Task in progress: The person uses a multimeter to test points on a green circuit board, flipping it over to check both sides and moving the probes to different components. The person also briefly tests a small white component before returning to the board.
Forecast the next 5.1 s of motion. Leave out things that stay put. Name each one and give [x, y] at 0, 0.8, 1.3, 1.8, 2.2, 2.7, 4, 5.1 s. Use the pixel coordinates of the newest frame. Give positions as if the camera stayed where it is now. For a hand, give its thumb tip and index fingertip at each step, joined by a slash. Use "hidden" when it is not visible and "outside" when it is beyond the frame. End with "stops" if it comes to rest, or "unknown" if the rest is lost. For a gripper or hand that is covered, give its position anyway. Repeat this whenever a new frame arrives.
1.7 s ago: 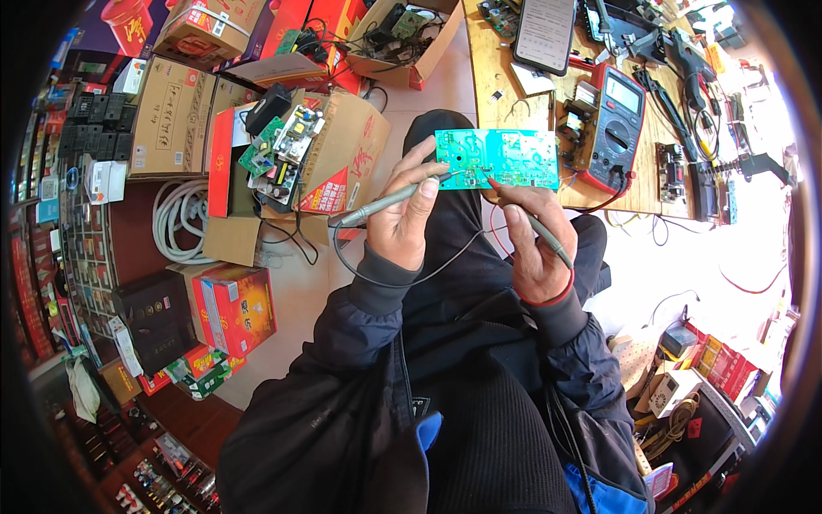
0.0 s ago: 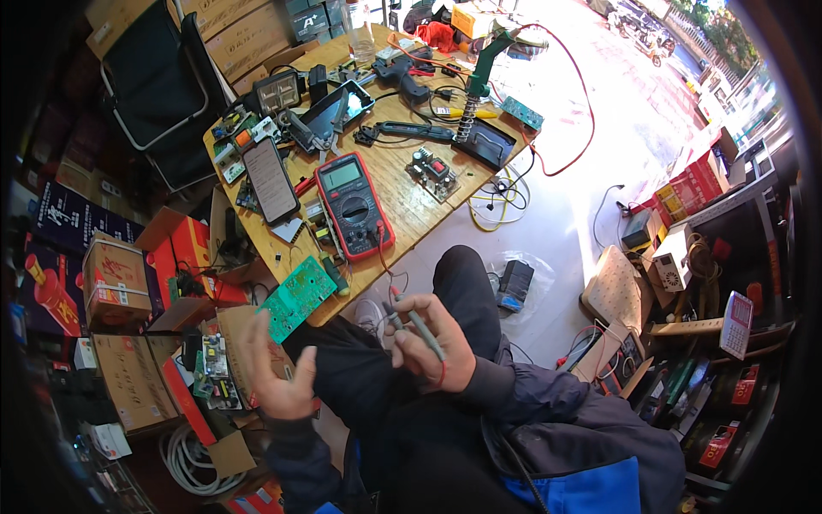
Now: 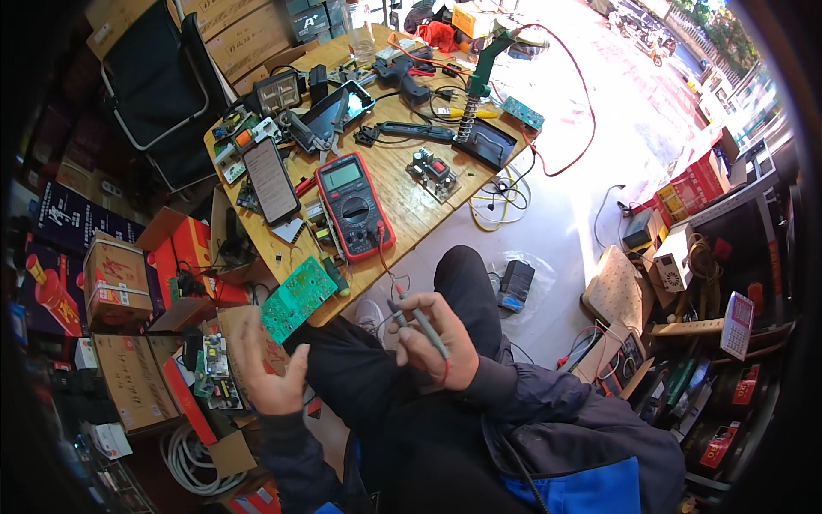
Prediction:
green and white circuit board: [298, 298] [302, 300] [265, 298] [267, 299] [264, 301] [256, 303] [253, 306] [260, 305]
grey probe with black lead: [403, 324] [436, 298] [428, 306] [426, 312] [427, 311] [429, 306] [420, 302] [418, 303]
grey probe with red lead: [429, 332] [455, 302] [449, 309] [447, 316] [444, 318] [446, 315] [440, 314] [437, 315]
left hand: [307, 351]/[262, 310] [302, 339]/[270, 305] [241, 344]/[286, 311] [241, 344]/[293, 309] [241, 345]/[292, 308] stops
right hand: [401, 336]/[398, 306] [437, 311]/[434, 281] [430, 318]/[424, 291] [428, 324]/[424, 298] [427, 323]/[421, 300] [432, 325]/[423, 297] [444, 334]/[417, 295] [423, 331]/[418, 294]

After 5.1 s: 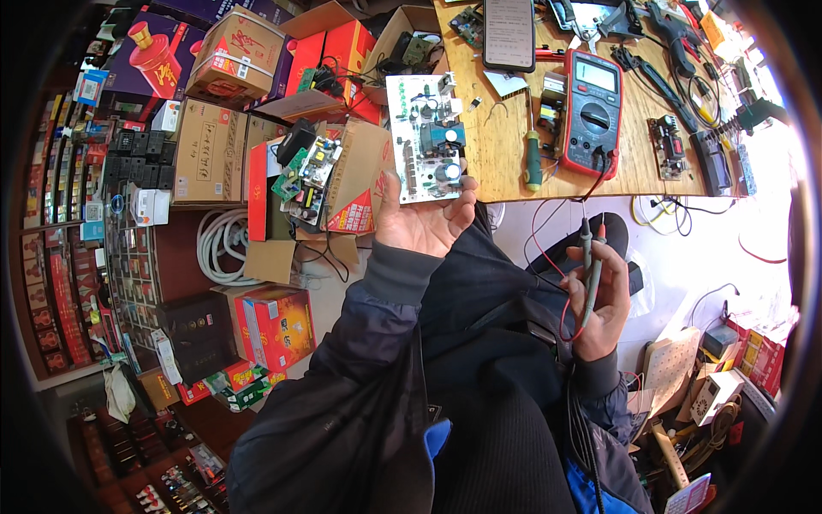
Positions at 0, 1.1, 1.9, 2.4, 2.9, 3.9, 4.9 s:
green and white circuit board: [425, 139] [419, 140] [415, 142] [408, 160] stops

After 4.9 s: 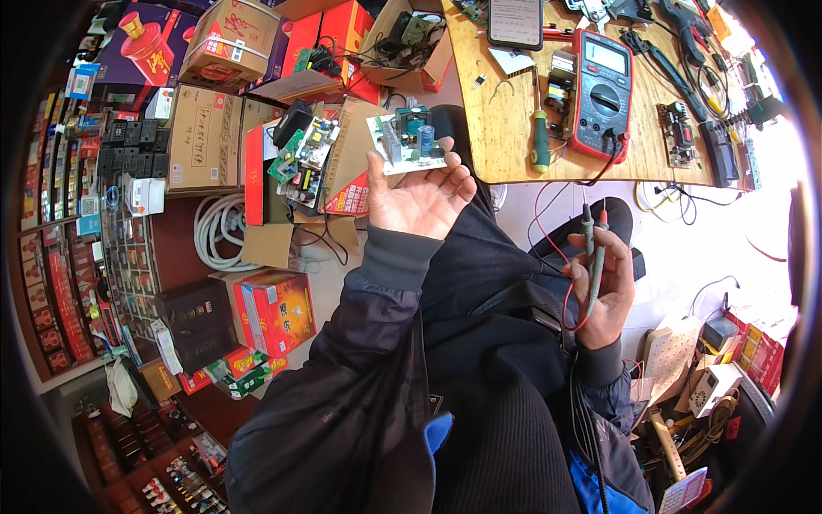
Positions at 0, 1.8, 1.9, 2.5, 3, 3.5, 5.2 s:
green and white circuit board: [407, 140] [424, 129] [427, 131] [481, 177] [493, 150] stops
grey probe with black lead: [590, 236] [589, 236] [589, 236] [587, 238] [581, 235] [572, 231] [383, 194]
grey probe with red lead: [597, 263] [598, 264] [598, 264] [596, 265] [590, 267] [584, 262] [521, 248]
left hand: [353, 154]/[446, 140] [363, 157]/[470, 149] [367, 158]/[475, 153] [434, 183]/[520, 202] [439, 170]/[519, 187] [484, 217]/[524, 234] [396, 190]/[408, 170]
right hand: [575, 267]/[594, 229] [574, 267]/[593, 228] [574, 267]/[593, 228] [572, 270]/[591, 231] [566, 268]/[587, 230] [559, 267]/[578, 230] [488, 255]/[499, 234]

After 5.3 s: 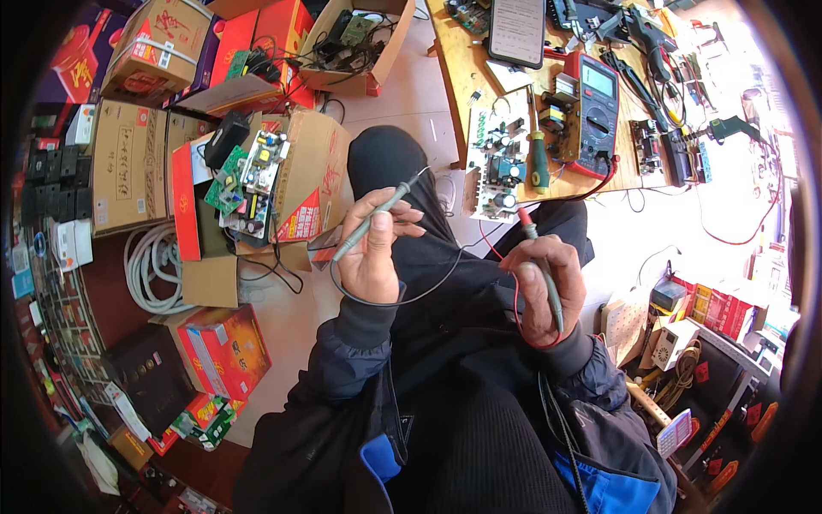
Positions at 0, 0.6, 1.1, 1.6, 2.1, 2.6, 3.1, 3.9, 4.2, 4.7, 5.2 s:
grey probe with black lead: [370, 222] [423, 207] [409, 214] [413, 204] [420, 201] [420, 203] [420, 202] [423, 201] [424, 201] [427, 203] [441, 199]
grey probe with red lead: [543, 269] [527, 218] [543, 206] [530, 272] [511, 255] stops
left hand: [380, 215]/[392, 190] [422, 208]/[436, 187] [414, 213]/[429, 189] [437, 198]/[436, 186] [443, 197]/[444, 184] stops
right hand: [515, 270]/[523, 249] [477, 234]/[525, 178] [508, 210]/[537, 170] [506, 261]/[511, 239] [488, 244]/[491, 223] [483, 242]/[489, 220] stops

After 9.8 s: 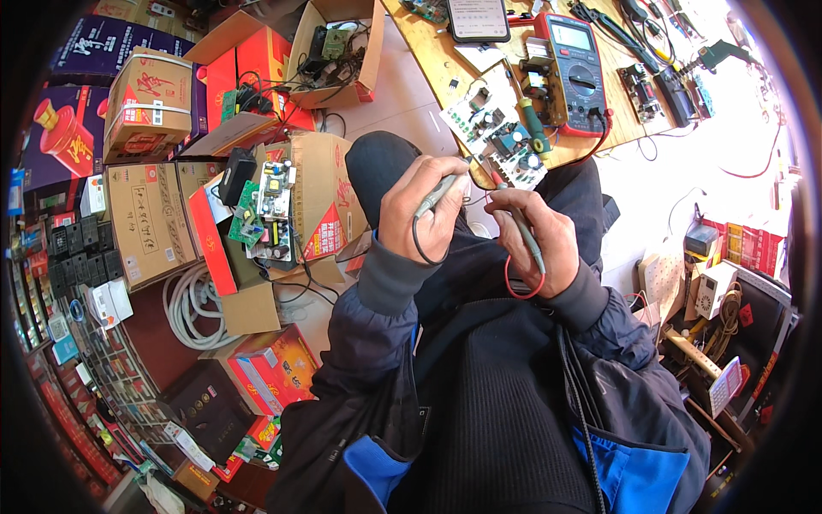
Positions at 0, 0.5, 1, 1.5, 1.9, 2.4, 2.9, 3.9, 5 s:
grey probe with black lead: [437, 194] [444, 201] [445, 202] [446, 202] [447, 203] [447, 203] [447, 204] [448, 204] [459, 216]
left hand: [460, 182]/[460, 169] [466, 188]/[466, 176] [466, 188]/[466, 176] [466, 189]/[467, 177] [466, 190]/[467, 176] [466, 188]/[468, 177] [466, 189]/[468, 177] [468, 190]/[468, 176] [473, 195]/[476, 181]

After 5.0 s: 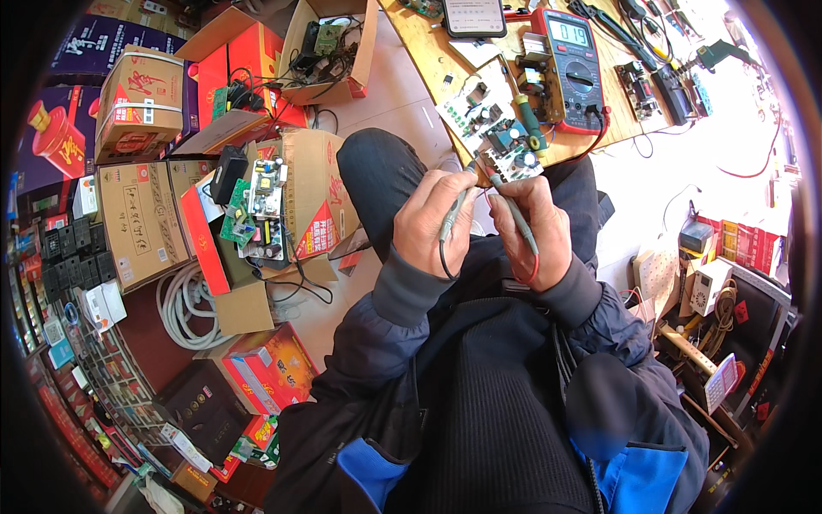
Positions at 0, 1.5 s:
grey probe with black lead: [453, 215] [417, 215]
grey probe with red lead: [518, 216] [554, 170]
left hand: [468, 193]/[470, 179] [435, 197]/[433, 178]
right hand: [491, 204]/[506, 193] [513, 180]/[537, 138]

